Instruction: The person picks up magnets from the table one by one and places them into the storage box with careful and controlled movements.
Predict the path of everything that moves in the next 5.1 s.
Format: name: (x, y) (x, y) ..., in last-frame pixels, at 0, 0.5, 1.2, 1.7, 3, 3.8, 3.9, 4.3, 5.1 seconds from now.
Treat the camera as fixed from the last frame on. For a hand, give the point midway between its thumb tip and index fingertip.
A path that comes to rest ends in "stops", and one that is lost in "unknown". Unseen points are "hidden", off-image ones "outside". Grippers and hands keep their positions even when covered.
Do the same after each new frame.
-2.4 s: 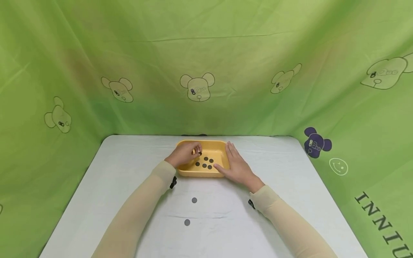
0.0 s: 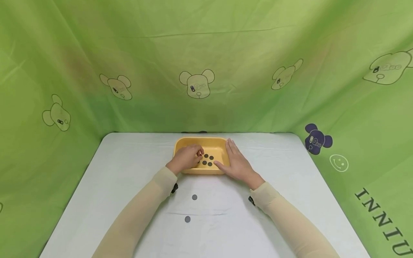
left hand: (213, 156) (211, 160) (202, 168) (200, 181) (198, 214) (198, 218) stops

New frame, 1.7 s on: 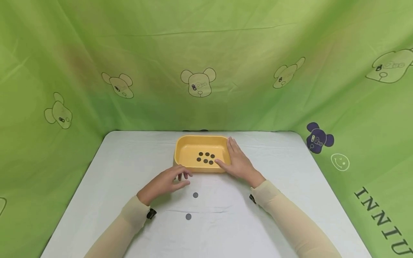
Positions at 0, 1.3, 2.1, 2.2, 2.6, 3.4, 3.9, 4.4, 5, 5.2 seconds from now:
small round dark magnet: (188, 216) (188, 216) (188, 216) (188, 216) (189, 217) (189, 218) (191, 219) (193, 202) (192, 176) (192, 169)
left hand: (201, 180) (199, 212) (199, 216) (199, 217) (199, 217) (200, 218) (201, 218) (203, 202) (202, 177) (203, 169)

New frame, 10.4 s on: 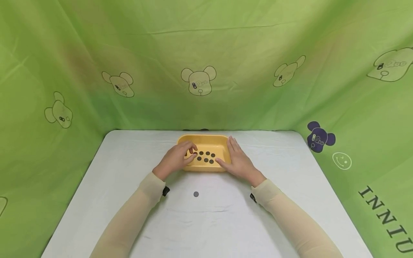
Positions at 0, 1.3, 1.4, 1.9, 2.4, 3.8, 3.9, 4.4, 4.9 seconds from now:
left hand: (207, 153) (204, 178) (205, 179) (207, 186) (208, 191) (207, 195) stops

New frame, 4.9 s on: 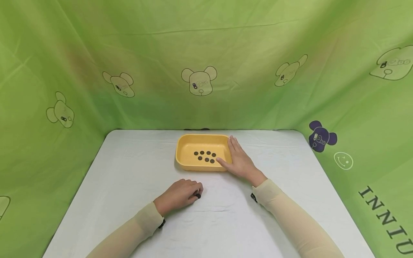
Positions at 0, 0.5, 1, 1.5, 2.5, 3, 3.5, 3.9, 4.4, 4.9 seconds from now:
small round dark magnet: (198, 196) (199, 194) (197, 186) (195, 175) (196, 155) (195, 151) (194, 153) (195, 155) (196, 158) (196, 160)
left hand: (209, 196) (209, 194) (208, 187) (205, 175) (206, 155) (205, 152) (205, 153) (206, 155) (207, 159) (207, 160)

